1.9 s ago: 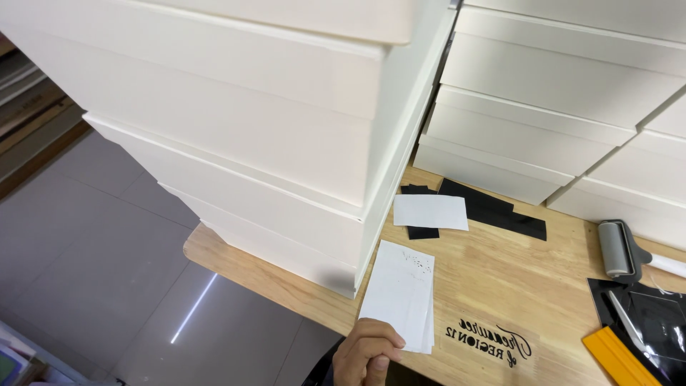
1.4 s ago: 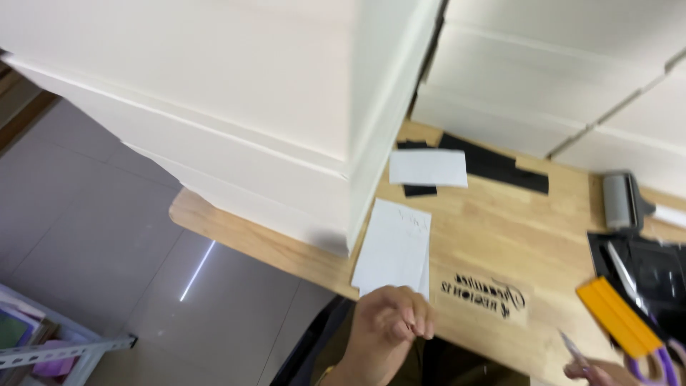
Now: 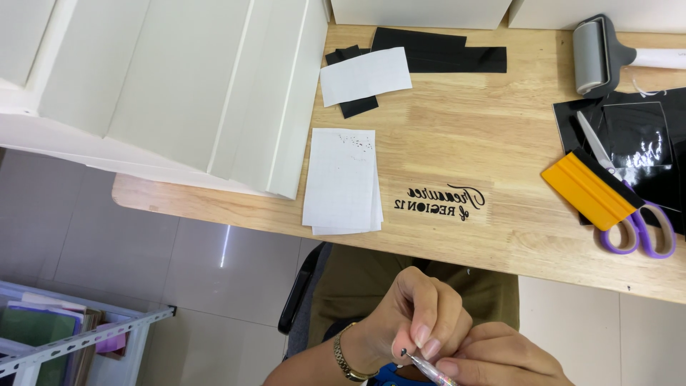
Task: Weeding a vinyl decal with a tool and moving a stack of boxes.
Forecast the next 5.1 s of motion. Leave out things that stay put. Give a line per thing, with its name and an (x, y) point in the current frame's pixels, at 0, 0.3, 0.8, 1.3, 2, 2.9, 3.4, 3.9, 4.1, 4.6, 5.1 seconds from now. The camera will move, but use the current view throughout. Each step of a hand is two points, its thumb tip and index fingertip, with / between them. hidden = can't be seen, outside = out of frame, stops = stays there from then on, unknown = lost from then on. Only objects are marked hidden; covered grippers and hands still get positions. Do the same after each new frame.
glittery weeding pen: (431, 372) (429, 371) (429, 371) (430, 372) (435, 369) (547, 351) (589, 367) (629, 353) (634, 358) outside (530, 282)
left hand: (399, 349)/(418, 341) (399, 349)/(419, 337) (396, 348)/(415, 338) (396, 348)/(415, 338) (400, 348)/(418, 337) (472, 361)/(491, 271) (523, 358)/(549, 275) (563, 342)/(573, 275) (570, 342)/(574, 282) (438, 240)/(447, 223) (431, 236)/(429, 226)
right hand: outside/(444, 364) (459, 385)/(442, 363) (463, 385)/(442, 362) (459, 384)/(440, 362) (459, 384)/(447, 354) (483, 374)/(524, 380) (551, 385)/outside (557, 355)/(608, 366) (565, 357)/(612, 371) outside (522, 271)/(509, 255)

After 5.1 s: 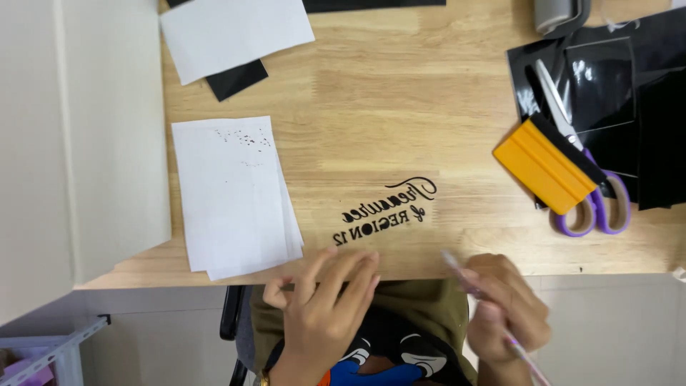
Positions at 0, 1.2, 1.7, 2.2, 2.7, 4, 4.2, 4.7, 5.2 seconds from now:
glittery weeding pen: (498, 322) (412, 277) (410, 280) (411, 282) (413, 279) (431, 275) (438, 277) (521, 303) (587, 336)
black lettering decal on clear film: (384, 216) (374, 205) (377, 209) (377, 209) (377, 209) (377, 209) (376, 211) (387, 226) (389, 230)
left hand: (374, 268)/(371, 257) (370, 222)/(366, 220) (375, 220)/(372, 220) (377, 224)/(372, 221) (377, 223)/(371, 220) (374, 224)/(370, 219) (372, 225)/(372, 221) (362, 240)/(377, 251) (385, 242)/(393, 262)
right hand: (488, 310)/(470, 280) (395, 270)/(410, 274) (395, 272)/(405, 271) (398, 274)/(406, 270) (404, 272)/(414, 273) (427, 266)/(430, 270) (434, 270)/(445, 276) (518, 296)/(514, 293) (568, 308)/(574, 320)

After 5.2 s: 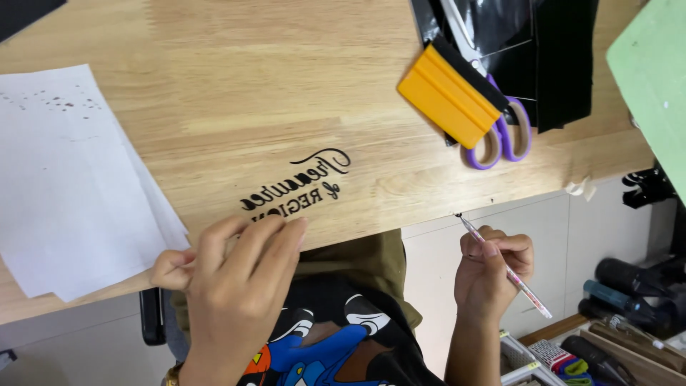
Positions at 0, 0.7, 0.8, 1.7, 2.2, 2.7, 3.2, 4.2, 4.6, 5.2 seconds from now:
glittery weeding pen: (505, 266) (504, 272) (501, 273) (511, 283) (522, 310) (594, 312) (566, 303) (515, 334) stops
left hand: (287, 212)/(298, 234) (311, 232)/(317, 232) (313, 232)/(316, 232) (400, 273)/(400, 269) (464, 303)/(477, 297) (476, 278)/(432, 284) (446, 270)/(463, 274) (448, 261)/(464, 260) stops
right hand: (487, 243)/(494, 253) (479, 240)/(484, 254) (478, 240)/(479, 256) (479, 285)/(500, 283) (487, 299)/(506, 305) (565, 283)/(583, 291) (545, 276)/(565, 278) (507, 320)/(475, 303) stops

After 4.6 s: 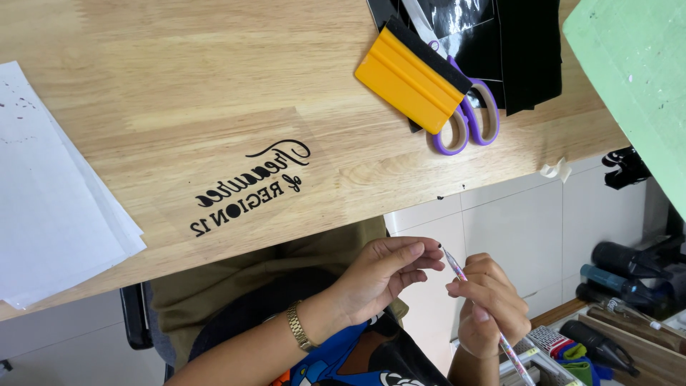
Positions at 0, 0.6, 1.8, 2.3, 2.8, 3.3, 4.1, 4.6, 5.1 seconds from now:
glittery weeding pen: (488, 317) (487, 318) (483, 267) (486, 265) (501, 262) (516, 259) (458, 257) (471, 291) (273, 274)
left hand: (421, 249)/(438, 247) (420, 248)/(436, 247) (409, 246)/(424, 244) (405, 244)/(418, 244) (350, 285)/(368, 269) (192, 311)/(206, 306) (203, 283)/(216, 287) (180, 244)/(165, 236) (210, 221)/(159, 194)
right hand: (480, 304)/(450, 290) (477, 303)/(447, 288) (471, 250)/(466, 237) (477, 248)/(472, 235) (480, 239)/(483, 240) (503, 248)/(496, 247) (449, 249)/(443, 256) (464, 298)/(458, 296) (232, 250)/(237, 240)

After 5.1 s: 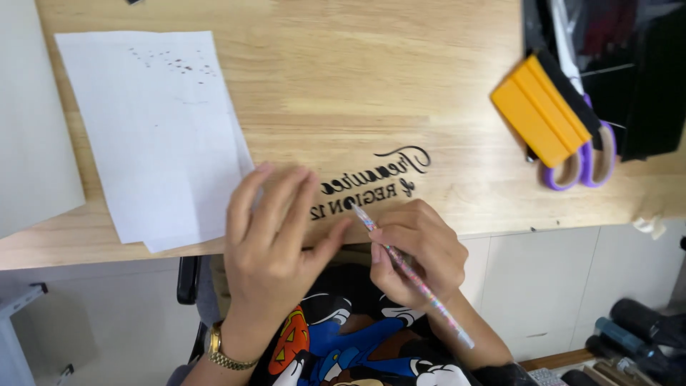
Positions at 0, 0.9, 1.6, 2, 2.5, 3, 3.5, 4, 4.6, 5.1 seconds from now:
glittery weeding pen: (413, 277) (380, 255) (385, 255) (381, 254) (386, 253) (398, 251) (392, 253) (392, 253) (401, 257) (394, 252)
left hand: (351, 212)/(313, 177) (331, 199)/(310, 175) (336, 203)/(315, 176) stops
right hand: (374, 244)/(378, 236) (346, 219)/(351, 219) (352, 220)/(354, 215) (350, 220)/(352, 217) (354, 222)/(355, 217) (365, 217)/(363, 210) (355, 219)/(357, 217) (359, 216)/(358, 213) (361, 221)/(361, 218) (358, 214)/(358, 212)

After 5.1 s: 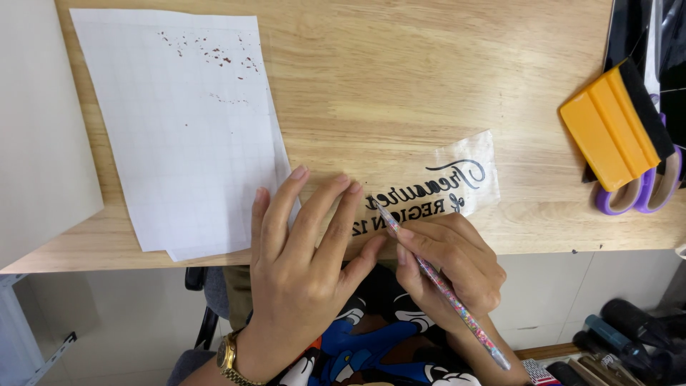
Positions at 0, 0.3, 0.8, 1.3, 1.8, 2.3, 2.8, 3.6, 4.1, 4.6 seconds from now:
glittery weeding pen: (442, 286) (444, 285) (459, 282) (483, 286) (494, 286) (491, 287) (558, 268) (465, 294) (459, 290) (455, 288)
black lettering decal on clear film: (415, 198) (415, 198) (417, 200) (426, 198) (431, 198) (434, 194) (439, 202) (425, 201) stops
left hand: (380, 226)/(358, 189) (382, 227)/(362, 197) (382, 219)/(366, 210) (385, 197)/(382, 208) (397, 207)/(384, 202) (393, 194)/(387, 202) (416, 231)/(385, 205) (386, 227)/(369, 214) (389, 230)/(370, 202) (386, 228)/(375, 206)
right hand: (402, 240)/(402, 237) (403, 241)/(404, 238) (424, 250)/(426, 239) (443, 256)/(439, 239) (449, 256)/(446, 240) (448, 254)/(446, 238) (531, 256)/(529, 241) (412, 248)/(415, 249) (407, 245)/(409, 245) (405, 244)/(407, 241)

